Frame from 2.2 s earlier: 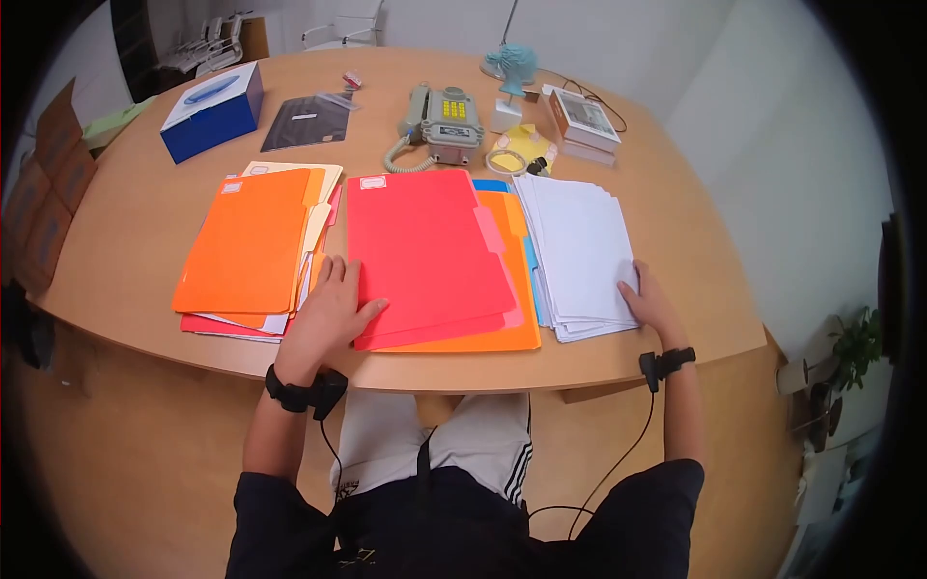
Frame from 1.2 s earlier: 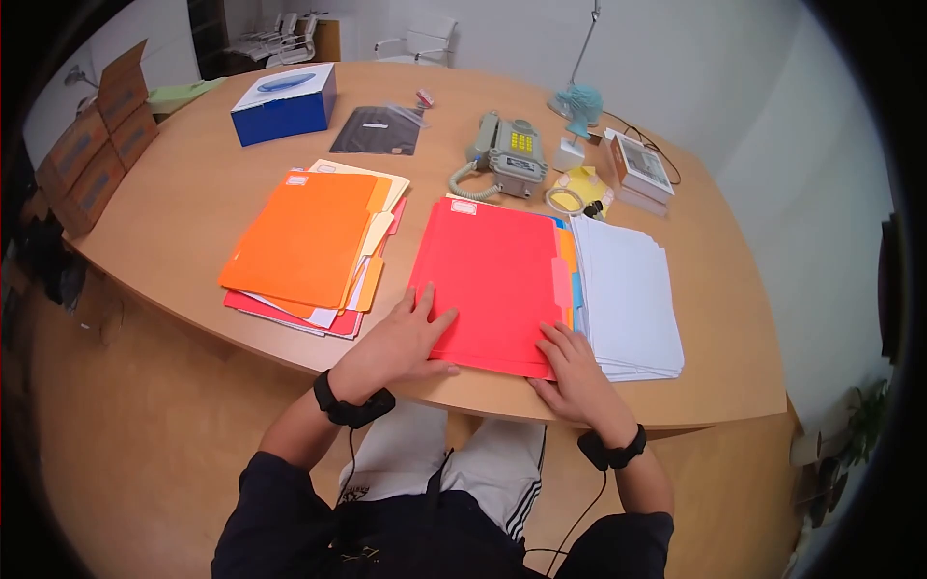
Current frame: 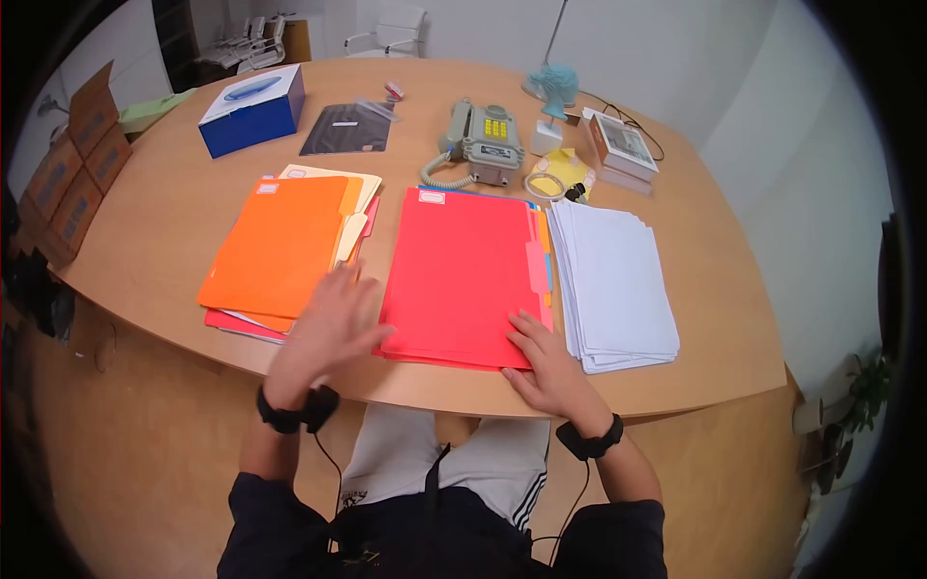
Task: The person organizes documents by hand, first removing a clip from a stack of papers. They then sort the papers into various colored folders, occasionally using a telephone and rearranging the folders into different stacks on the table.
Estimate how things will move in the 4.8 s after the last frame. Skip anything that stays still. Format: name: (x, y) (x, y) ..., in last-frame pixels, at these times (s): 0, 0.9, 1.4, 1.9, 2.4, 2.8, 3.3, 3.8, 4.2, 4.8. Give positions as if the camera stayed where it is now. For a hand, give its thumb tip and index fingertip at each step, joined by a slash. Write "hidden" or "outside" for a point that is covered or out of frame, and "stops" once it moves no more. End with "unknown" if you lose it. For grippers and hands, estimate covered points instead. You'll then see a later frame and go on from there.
orange folder: (281, 245) (271, 246) (299, 192) (471, 291) (465, 289) (466, 276) (373, 240) (363, 241) (385, 251) (462, 280)
white paper sheet: hidden hidden hidden hidden hidden (455, 284) (455, 284) (455, 284) (455, 278) (603, 258)
left hand: (385, 332)/(369, 279) (224, 286)/(201, 278) (209, 255)/(211, 245) (412, 340)/(404, 294) (415, 375)/(417, 323) (398, 333)/(409, 308) (364, 309)/(365, 303) (365, 321)/(364, 309) (371, 330)/(371, 319) (373, 344)/(373, 301)
right hand: (507, 369)/(513, 334) (509, 371)/(511, 337) (512, 370)/(515, 334) (523, 359)/(556, 296) (535, 367)/(533, 314) (537, 365)/(539, 309) (533, 366)/(523, 341) (531, 369)/(521, 321) (508, 303)/(507, 317) (655, 270)/(651, 274)

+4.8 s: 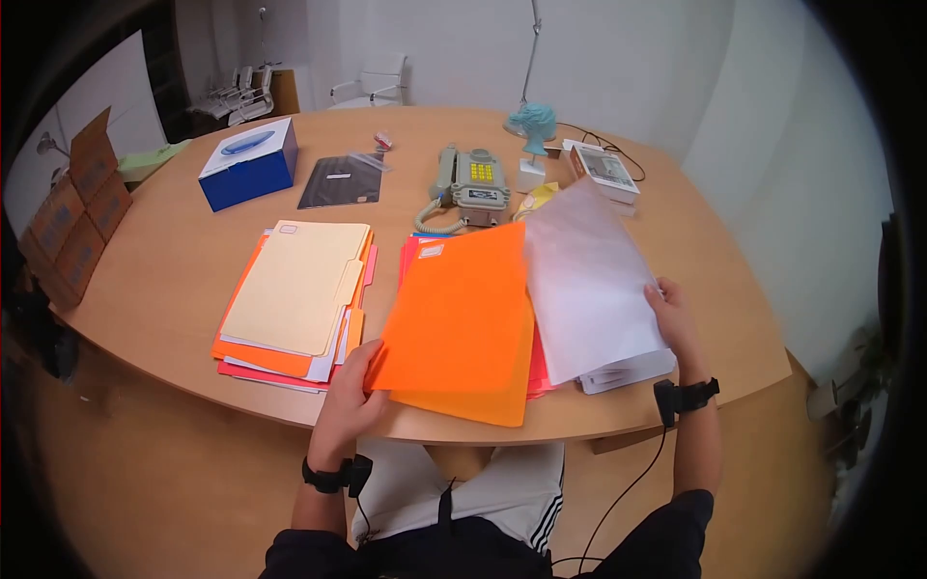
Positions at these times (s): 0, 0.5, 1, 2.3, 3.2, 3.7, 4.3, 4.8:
white paper sheet: (591, 284) (610, 298) stops
left hand: (382, 384)/(379, 344) (407, 408)/(395, 361) (405, 405)/(395, 368) (432, 399)/(416, 359) (422, 386)/(402, 354) (420, 381)/(404, 352) (412, 376)/(401, 350) (414, 376)/(405, 351)
right hand: (643, 288)/(640, 293) (658, 303)/(652, 309) (647, 317)/(656, 312) (510, 354)/(500, 324) (477, 354)/(475, 330) (481, 339)/(478, 325) stops

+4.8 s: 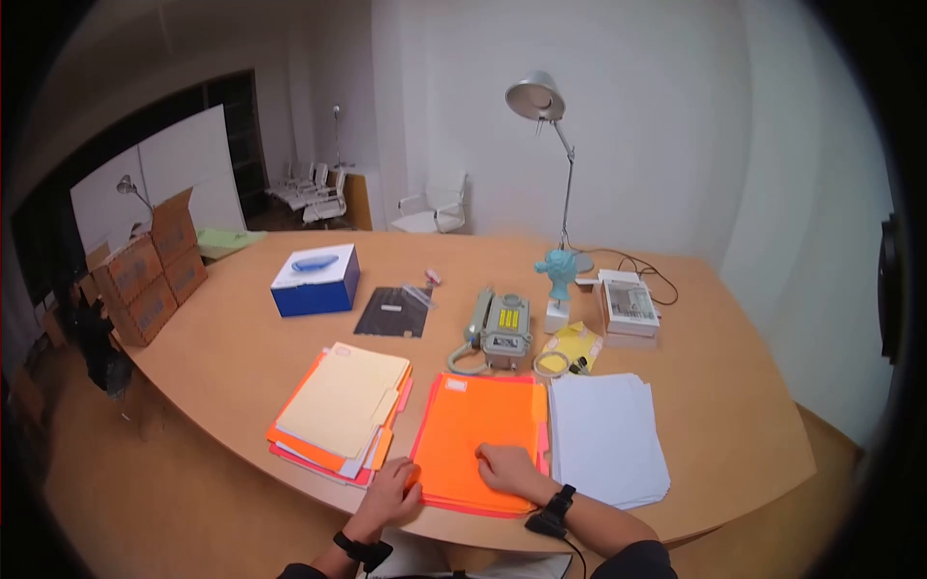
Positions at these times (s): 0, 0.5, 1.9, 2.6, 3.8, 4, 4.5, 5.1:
cream manila folder: (345, 398) (345, 398) (371, 391) (445, 447) (445, 450) (433, 446) (402, 451) (403, 457)
left hand: (419, 486)/(415, 467) (420, 487)/(419, 470) (373, 434)/(370, 437) (445, 400)/(440, 388) (422, 377)/(426, 374) (415, 372)/(419, 371) (393, 362)/(398, 372) (393, 361)/(398, 374)
right hand: (483, 464)/(482, 457) (482, 462)/(481, 455) (484, 459)/(483, 451) (495, 446)/(505, 416) (495, 446)/(499, 426) (494, 448)/(495, 428) (488, 453)/(491, 424) (492, 455)/(497, 414)

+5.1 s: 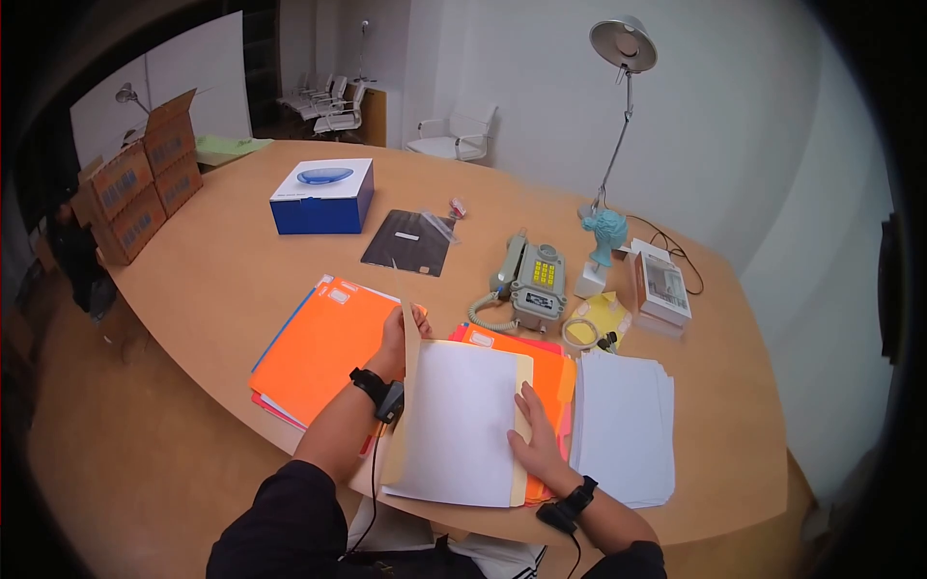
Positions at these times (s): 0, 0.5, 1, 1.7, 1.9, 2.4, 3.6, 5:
cream manila folder: (403, 413) (405, 431) (405, 437) (449, 416) (462, 420) (465, 428) (464, 430) (452, 433)
white paper sheet: (461, 423) (461, 423) (467, 425) (538, 411) (626, 388) (676, 407) (639, 424) (628, 426)
left hand: (409, 305)/(413, 321) (413, 305)/(418, 320) (417, 307)/(423, 320) (428, 313)/(432, 323) (436, 317)/(442, 323) (437, 321)/(443, 326) (444, 330)/(446, 334) (441, 330)/(441, 337)
right hand: (513, 434)/(526, 389) (543, 425)/(539, 387) (538, 424)/(527, 390) (562, 452)/(557, 433) (660, 427)/(684, 385) (710, 420)/(705, 412) (659, 469)/(684, 455) (524, 502)/(528, 484)

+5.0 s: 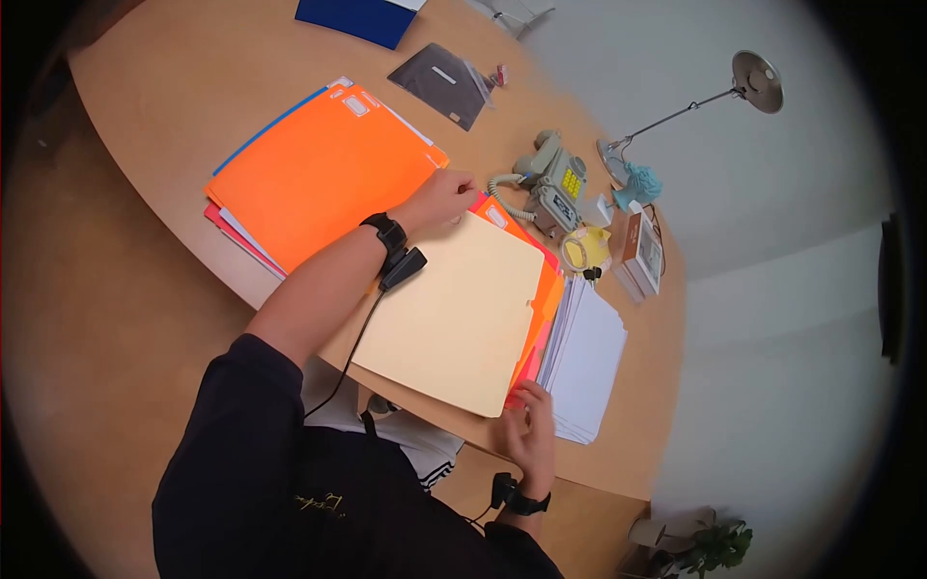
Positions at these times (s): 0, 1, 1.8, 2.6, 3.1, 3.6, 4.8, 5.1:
cream manila folder: (452, 313) (489, 306) (484, 303) (484, 295) stops
orange folder: (319, 177) (319, 177) (319, 177) (319, 177) (330, 169) (322, 215) (300, 228) (323, 208)
left hand: (473, 193)/(467, 200) (474, 194)/(475, 189) (469, 210)/(488, 198) (476, 213)/(494, 193) (403, 223)/(398, 157) (377, 314)/(383, 245) (344, 308)/(381, 273) (315, 339)/(301, 320)
right hand: (510, 411)/(523, 395) (520, 404)/(522, 375) (529, 391)/(526, 367) (507, 384)/(518, 360) (510, 386)/(521, 364) (510, 388)/(521, 366) (504, 386)/(518, 365) (502, 390)/(520, 370)

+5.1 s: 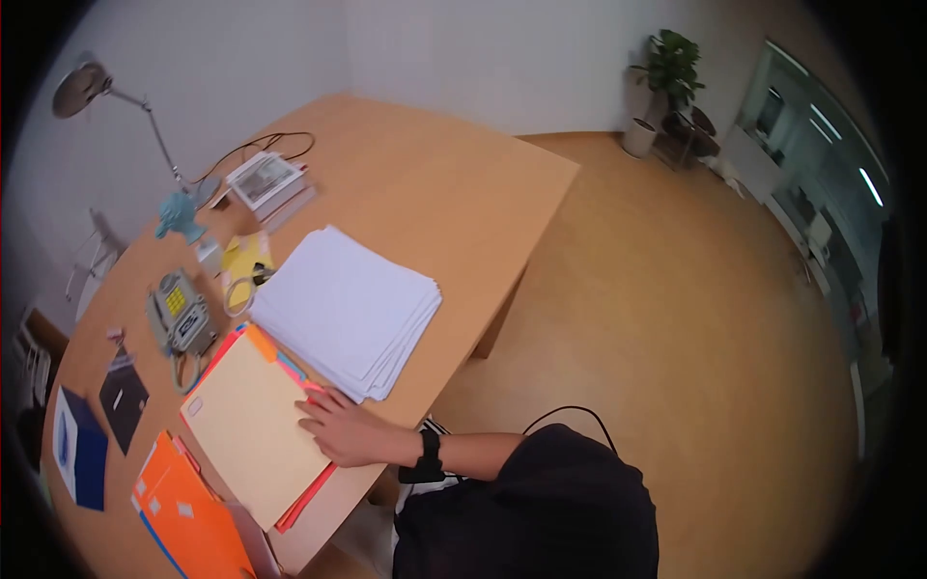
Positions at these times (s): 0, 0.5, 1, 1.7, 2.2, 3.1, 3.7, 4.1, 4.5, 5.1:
orange folder: (207, 538) hidden hidden (236, 460) (246, 448) (252, 443) (240, 447) (238, 453) (232, 454) (244, 451)
white paper sheet: hidden hidden hidden hidden (280, 463) (272, 433) (275, 433) (267, 430) (267, 425) (320, 303)

